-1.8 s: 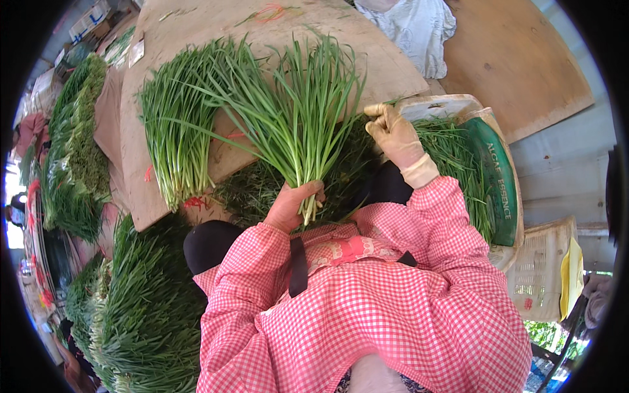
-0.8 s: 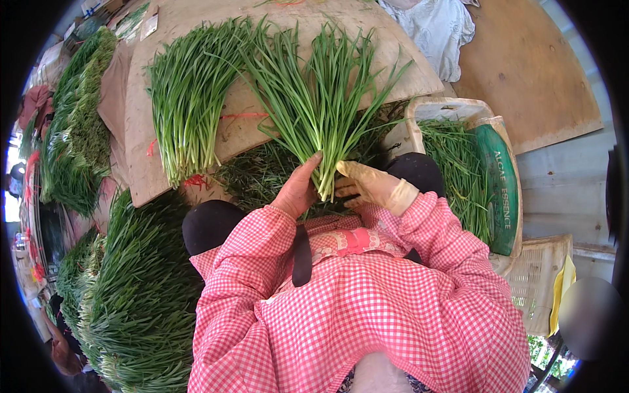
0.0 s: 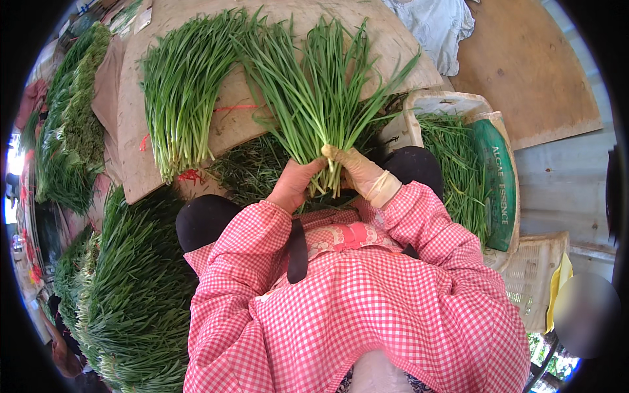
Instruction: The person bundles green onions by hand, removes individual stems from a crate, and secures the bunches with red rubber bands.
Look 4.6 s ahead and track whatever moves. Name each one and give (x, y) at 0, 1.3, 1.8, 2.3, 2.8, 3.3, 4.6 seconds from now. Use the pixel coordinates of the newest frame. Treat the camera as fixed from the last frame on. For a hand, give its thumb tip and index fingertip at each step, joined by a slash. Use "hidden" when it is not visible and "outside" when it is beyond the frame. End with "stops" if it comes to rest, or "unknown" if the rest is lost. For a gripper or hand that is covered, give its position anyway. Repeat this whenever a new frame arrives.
left hand: (322, 155)/(324, 152) (323, 154)/(327, 160) (316, 155)/(334, 161) (314, 155)/(340, 157) (326, 163)/(342, 164) (328, 161)/(342, 163) (329, 157)/(339, 156)
right hand: (329, 147)/(319, 149) (356, 127)/(342, 136) (339, 145)/(324, 185) (336, 143)/(343, 136) (359, 79)/(365, 78) (339, 111)/(342, 98) (485, 134)/(475, 138)

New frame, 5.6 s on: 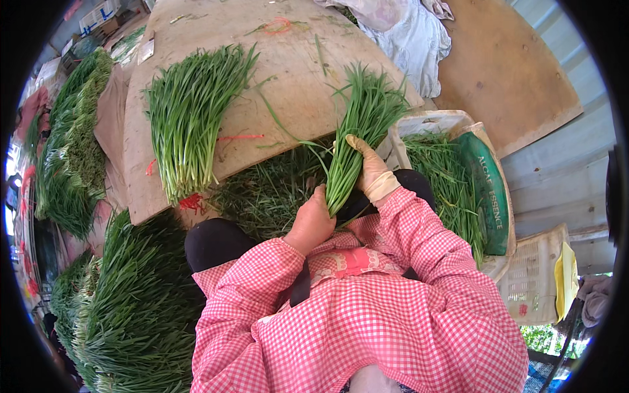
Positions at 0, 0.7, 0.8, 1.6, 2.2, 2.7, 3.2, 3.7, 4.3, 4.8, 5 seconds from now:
handful of green onions: (358, 138) (349, 135) (353, 137) (360, 138) (410, 109) (356, 39) (247, 73) (232, 115) (255, 109) (283, 107) (290, 114)
left hand: (330, 212)/(320, 183) (326, 209)/(316, 189) (326, 210)/(315, 189) (317, 173)/(320, 169) (298, 218)/(282, 201) (339, 102)/(307, 49) (272, 81)/(266, 71) (242, 110)/(242, 96) (267, 115)/(273, 109) (292, 118)/(303, 115) (290, 120)/(305, 120)
right hand: (351, 139)/(344, 141) (348, 152)/(334, 151) (349, 150)/(335, 150) (344, 147)/(342, 147) (406, 99)/(403, 96) (333, 44)/(338, 35) (280, 64)/(281, 39) (346, 149)/(348, 152) (325, 177)/(330, 174) (306, 196)/(312, 159) (311, 188)/(307, 180)

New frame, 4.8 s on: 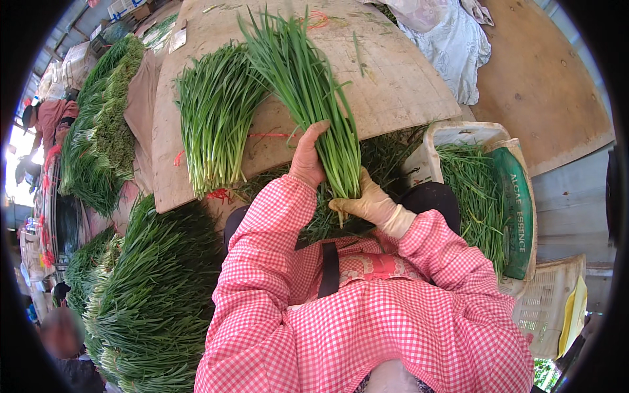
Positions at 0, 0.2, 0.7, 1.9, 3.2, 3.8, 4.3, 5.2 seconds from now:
handful of green onions: (316, 108) (323, 116) (324, 130) (326, 132) (377, 136) (381, 136) (351, 135) (359, 114)
left hand: (325, 121)/(337, 118) (323, 122)/(338, 122) (335, 175)/(345, 176) (345, 173)/(351, 171) (349, 204)/(332, 169) (346, 204)/(333, 171) (358, 193)/(362, 191) (365, 187)/(367, 179)
right hand: (333, 202)/(343, 164) (339, 193)/(336, 184) (334, 195)/(329, 189) (359, 253)/(365, 256) (350, 185)/(350, 189) (436, 103)/(434, 101) (403, 165)/(388, 174) (364, 187)/(360, 176)

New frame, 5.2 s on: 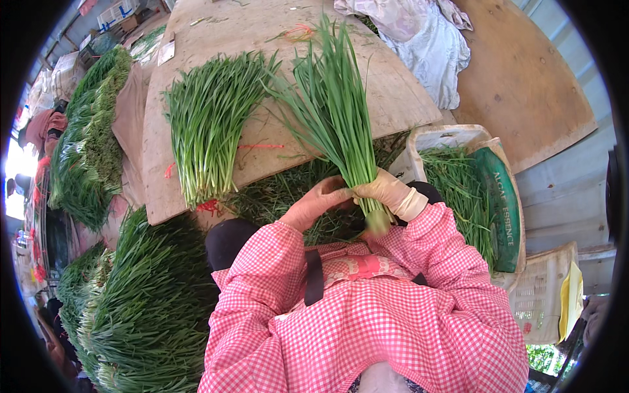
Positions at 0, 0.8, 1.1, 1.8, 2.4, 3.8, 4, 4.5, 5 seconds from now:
handful of green onions: (344, 123) (282, 135) (254, 143) (240, 153) (239, 170) (212, 102) (212, 118) (225, 119) (225, 119)
left hand: (352, 192)/(353, 185) (319, 164)/(320, 153) (287, 165)/(288, 138) (270, 163)/(268, 142) (245, 172)/(247, 145) (230, 136)/(189, 86) (223, 136)/(187, 97) (230, 145)/(197, 113) (225, 143)/(195, 113)
right hand: (351, 192)/(347, 182) (335, 214)/(340, 173) (358, 230)/(359, 220) (318, 224)/(323, 220) (359, 214)/(355, 203) (207, 92)/(203, 101) (200, 97)/(203, 103) (256, 135)/(258, 127) (306, 219)/(301, 218)

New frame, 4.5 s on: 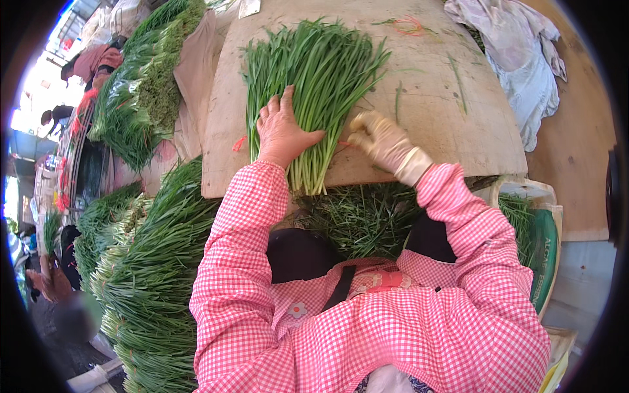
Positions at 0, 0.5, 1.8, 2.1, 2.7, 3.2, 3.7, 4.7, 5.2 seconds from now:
large bundle of green onions: (303, 98) (303, 98) (303, 98) (303, 98) (303, 98) (303, 98) (303, 98) (302, 86) (307, 77)
red rubber band: (343, 144) (343, 144) (333, 133) (331, 117) (336, 120) (333, 117) (339, 128) (294, 119) (310, 101)
left hand: (319, 133)/(288, 86) (313, 129)/(284, 85) (230, 144)/(228, 136) (238, 146)/(232, 142) (242, 139)/(243, 141) (232, 132)/(235, 138) (232, 127)/(227, 132) (278, 115)/(266, 111) (281, 155)/(257, 120)
right hand: (353, 132)/(357, 124) (380, 239)/(373, 234) (345, 127)/(340, 136) (344, 129)/(344, 133) (343, 126)/(338, 128) (346, 122)/(340, 123) (345, 125)/(340, 119) (296, 124)/(296, 129) (308, 111)/(308, 115)

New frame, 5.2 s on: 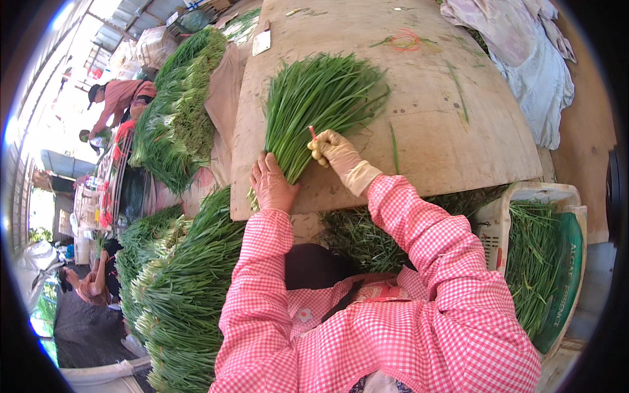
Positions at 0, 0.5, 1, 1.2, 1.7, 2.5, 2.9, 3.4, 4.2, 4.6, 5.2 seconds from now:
large bundle of green onions: (310, 113) (330, 133) (322, 134) (322, 133) (322, 133) (321, 134) (321, 136) (321, 135) (320, 136) (325, 138) (337, 130)
red rubber band: (313, 135) (272, 149) (277, 153) (276, 151) (278, 149) (279, 151) (281, 153) (284, 155) (293, 162) (290, 176) (311, 185)
left hand: (297, 183)/(272, 154) (308, 189)/(280, 160) (273, 151)/(270, 147) (276, 148)/(273, 146) (278, 149)/(268, 144) (277, 151)/(265, 146) (282, 155)/(260, 139) (286, 164)/(262, 138) (315, 193)/(278, 161) (314, 192)/(281, 161) (308, 188)/(278, 156)
right hand: (311, 144)/(311, 148) (272, 154)/(275, 158) (279, 155)/(283, 161) (278, 155)/(283, 161) (280, 156)/(285, 162) (281, 157)/(285, 162) (282, 154)/(288, 157) (283, 157)/(285, 157) (297, 148)/(297, 149) (302, 173)/(304, 174) (333, 207)/(334, 210)

